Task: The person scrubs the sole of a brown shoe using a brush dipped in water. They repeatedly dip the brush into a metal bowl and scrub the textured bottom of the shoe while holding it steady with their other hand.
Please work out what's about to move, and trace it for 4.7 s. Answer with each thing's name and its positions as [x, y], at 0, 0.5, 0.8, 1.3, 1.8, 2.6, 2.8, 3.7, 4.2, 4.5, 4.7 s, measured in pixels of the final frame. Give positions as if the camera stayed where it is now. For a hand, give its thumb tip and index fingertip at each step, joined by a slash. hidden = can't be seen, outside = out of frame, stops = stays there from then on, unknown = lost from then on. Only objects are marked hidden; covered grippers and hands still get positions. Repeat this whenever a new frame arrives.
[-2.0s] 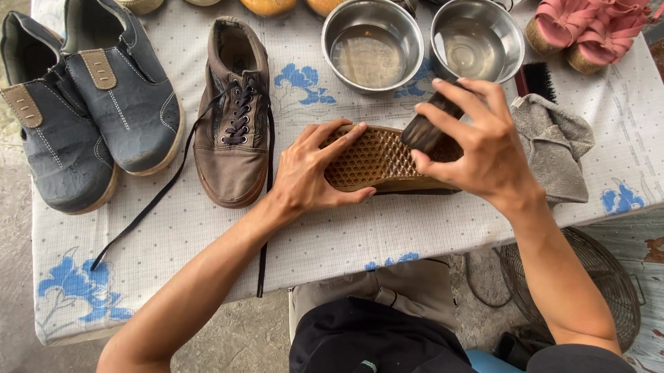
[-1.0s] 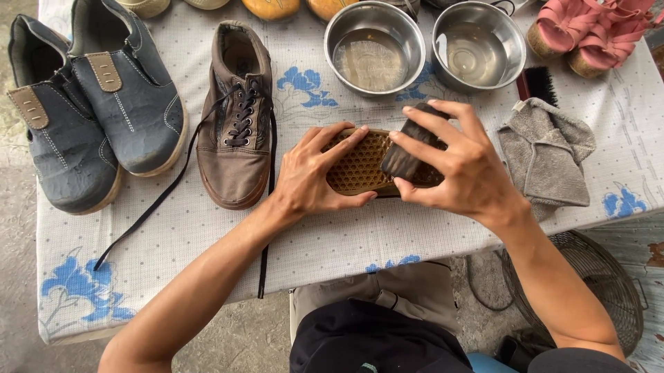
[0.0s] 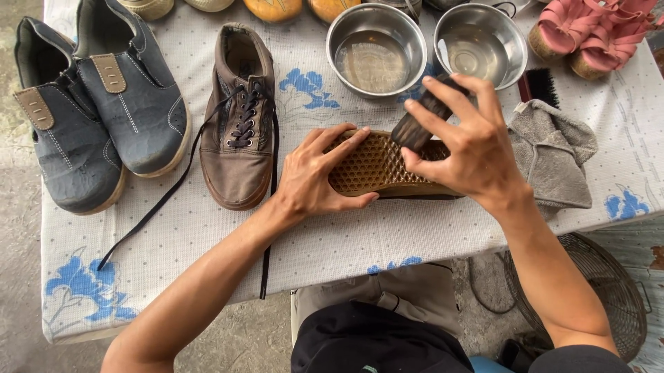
dark wooden scrub brush: [427, 114] [416, 127] [412, 121] [437, 126] [429, 150] [457, 133] [446, 147] [470, 131] [472, 135] [481, 128] [468, 150]
brown sneaker with waffle sole: [389, 165] [388, 167] [388, 166] [389, 165] [390, 164] [395, 164] [395, 163] [402, 164] stops
right hand: [400, 153]/[409, 106] [393, 159]/[399, 111] [390, 157]/[395, 109] [411, 167]/[417, 118] [413, 187]/[413, 140] [433, 170]/[441, 120] [430, 183]/[431, 136] [447, 168]/[455, 122] [452, 174]/[455, 128] [461, 165]/[468, 116] [457, 187]/[452, 140]

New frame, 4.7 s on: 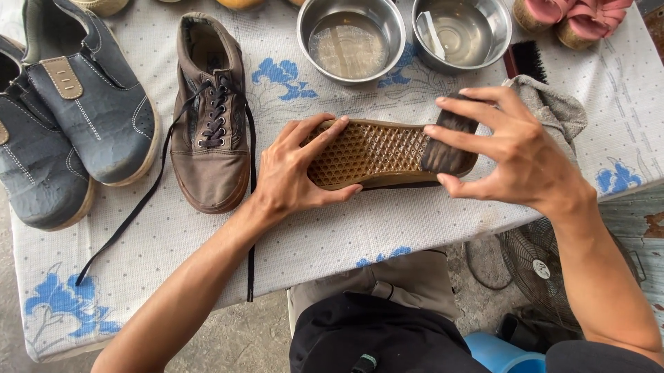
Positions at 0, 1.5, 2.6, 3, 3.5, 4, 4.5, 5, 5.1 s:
dark wooden scrub brush: [449, 135] [463, 104] [435, 117] [455, 106] [464, 123] [470, 128] [495, 101] [477, 133] [478, 128]
right hand: [440, 174]/[432, 125] [436, 146]/[444, 94] [415, 153]/[418, 101] [432, 143]/[435, 95] [449, 162]/[443, 114] [450, 162]/[453, 111] [465, 139]/[479, 90] [462, 168]/[457, 124] [457, 165]/[458, 117]

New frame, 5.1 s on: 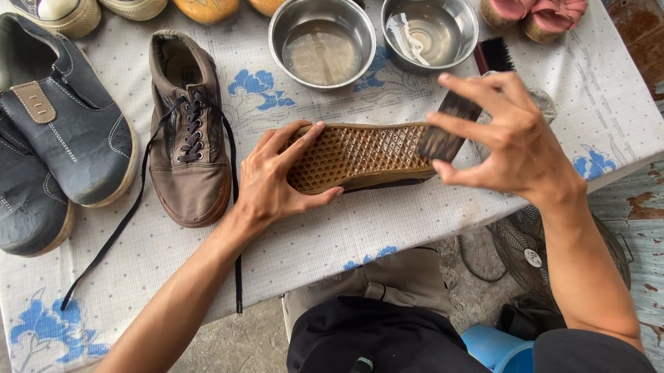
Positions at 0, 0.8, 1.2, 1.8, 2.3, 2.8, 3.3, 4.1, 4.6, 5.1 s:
dark wooden scrub brush: [449, 125] [439, 125] [424, 136] [417, 127] [409, 130] [402, 135] [414, 115] [453, 118] [459, 126] [466, 97]
right hand: [433, 163]/[429, 116] [428, 167]/[418, 123] [418, 170]/[405, 131] [408, 170]/[397, 124] [398, 166]/[389, 121] [395, 171]/[383, 127] [395, 156]/[392, 106] [443, 161]/[431, 117] [446, 161]/[438, 117] [443, 132]/[451, 82]

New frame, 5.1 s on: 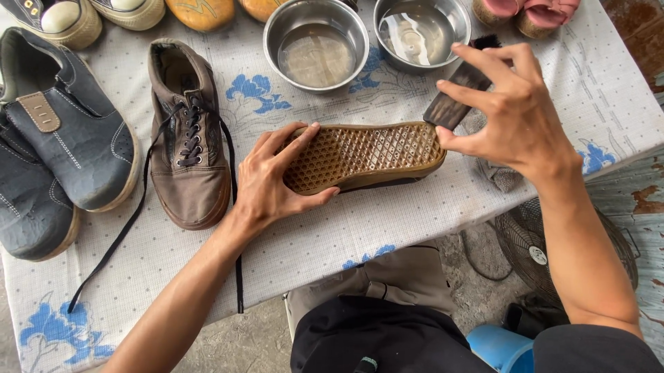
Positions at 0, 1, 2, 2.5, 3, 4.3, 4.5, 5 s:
dark wooden scrub brush: [458, 95] [449, 101] [460, 120] [471, 112] [465, 131] [447, 123] [436, 122] [397, 130]
right hand: [437, 131]/[443, 81] [425, 138]/[431, 90] [445, 156]/[438, 113] [450, 151]/[452, 105] [455, 171]/[450, 127] [425, 155]/[435, 109] [406, 159]/[422, 109] [358, 147]/[393, 108]

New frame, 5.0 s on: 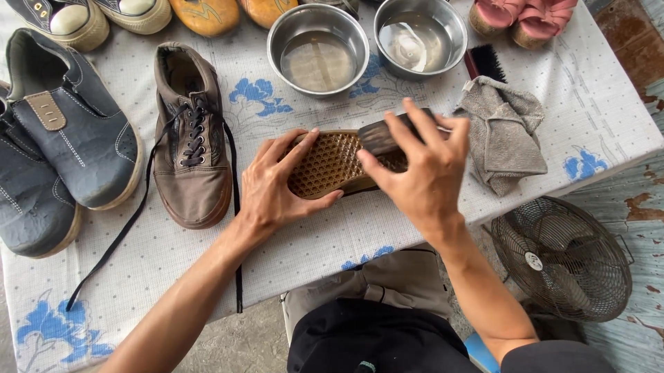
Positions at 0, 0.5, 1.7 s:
dark wooden scrub brush: [396, 133] [404, 121] [403, 124]
right hand: [359, 149]/[393, 111] [358, 130]/[396, 100] [357, 136]/[402, 101]

